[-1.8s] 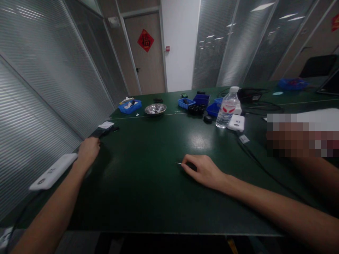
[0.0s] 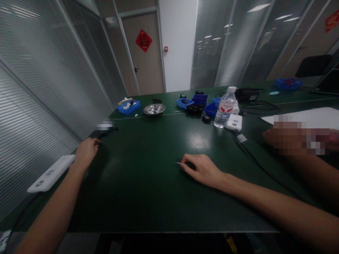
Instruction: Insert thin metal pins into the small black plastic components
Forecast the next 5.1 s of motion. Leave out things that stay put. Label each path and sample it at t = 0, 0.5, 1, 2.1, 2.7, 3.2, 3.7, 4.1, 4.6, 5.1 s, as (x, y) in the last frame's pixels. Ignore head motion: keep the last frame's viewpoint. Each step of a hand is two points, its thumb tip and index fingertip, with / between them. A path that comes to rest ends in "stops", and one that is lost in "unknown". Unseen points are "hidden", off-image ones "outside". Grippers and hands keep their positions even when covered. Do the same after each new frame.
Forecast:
small black plastic component: hidden hidden hidden hidden (100, 142) (161, 156) (172, 162) (174, 163) stops
left hand: (98, 145)/(100, 143) (98, 145)/(100, 143) (98, 145)/(99, 144) (99, 144)/(99, 144) (98, 145)/(99, 144) (158, 158)/(162, 157) (173, 167)/(177, 157) (174, 166)/(176, 164) (174, 166)/(174, 164) (173, 168)/(177, 163)

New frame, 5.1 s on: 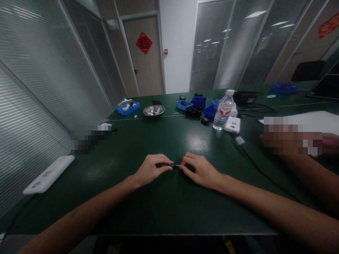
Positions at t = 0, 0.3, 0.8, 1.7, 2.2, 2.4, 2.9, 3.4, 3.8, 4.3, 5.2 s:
small black plastic component: (174, 166) (174, 166) (174, 164) (175, 169) (174, 168) (174, 164) (174, 169) (172, 175) (171, 168) (108, 145) (101, 146)
left hand: (171, 169)/(175, 165) (171, 170)/(176, 165) (171, 168)/(174, 164) (173, 172)/(177, 166) (175, 176)/(179, 167) (174, 174)/(179, 163) (171, 172)/(179, 167) (170, 181)/(173, 177) (167, 172)/(172, 168) (108, 148)/(109, 145) unknown

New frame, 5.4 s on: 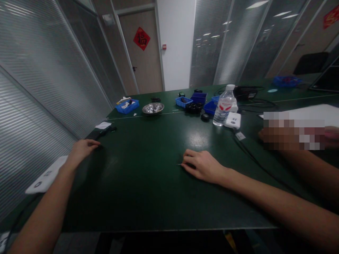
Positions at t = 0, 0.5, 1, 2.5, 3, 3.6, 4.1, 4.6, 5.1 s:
left hand: (97, 146)/(98, 144) (96, 142)/(97, 140) (95, 139)/(94, 138) (97, 144)/(96, 143) (98, 146)/(96, 144) (98, 146)/(97, 145) (96, 146)/(98, 144) (102, 146)/(101, 146) (103, 144)/(104, 145)

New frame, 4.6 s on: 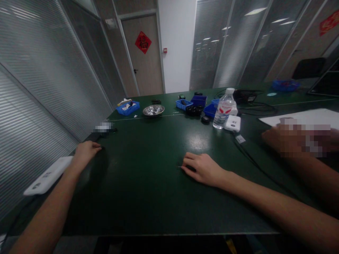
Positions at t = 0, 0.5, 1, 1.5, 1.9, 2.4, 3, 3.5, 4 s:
left hand: (101, 148)/(100, 148) (103, 145)/(104, 146) (104, 146)/(105, 147) (103, 145)/(104, 145) (103, 146)/(105, 145) (101, 145)/(104, 142) (104, 145)/(104, 145) (105, 146)/(105, 146) (99, 139)/(100, 138)

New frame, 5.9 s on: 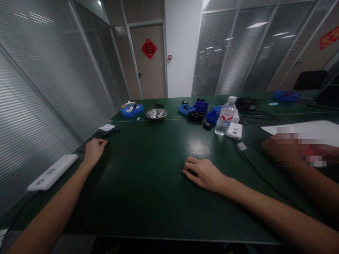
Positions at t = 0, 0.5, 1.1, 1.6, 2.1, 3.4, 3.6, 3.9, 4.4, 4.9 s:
small black plastic component: (108, 143) (108, 142) (109, 140) (108, 141) (108, 142) (177, 170) stops
left hand: (107, 142)/(106, 143) (106, 145)/(109, 144) (107, 143)/(110, 141) (107, 143)/(108, 143) (107, 143)/(108, 142) (175, 172)/(177, 169) (176, 172)/(177, 169) (176, 174)/(180, 173) stops

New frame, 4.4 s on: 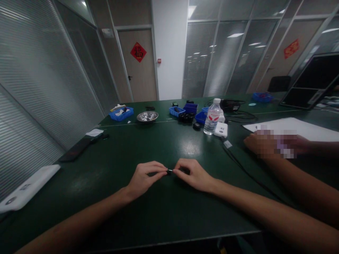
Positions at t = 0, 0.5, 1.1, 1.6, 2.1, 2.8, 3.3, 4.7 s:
small black plastic component: (169, 171) (170, 173) (169, 171) (170, 174) (169, 172) (167, 173) (166, 178) hidden
left hand: (165, 175)/(170, 173) (165, 177)/(170, 174) (166, 174)/(170, 171) (168, 177)/(172, 173) (168, 179)/(174, 168) (168, 180)/(170, 166) (168, 185)/(166, 175) (115, 154)/(115, 150)
right hand: (175, 173)/(176, 176) (176, 174)/(175, 175) (175, 172)/(176, 175) (173, 175)/(174, 179) (176, 172)/(175, 172) (178, 173)/(179, 173) (180, 169)/(181, 168) (180, 170)/(181, 169)

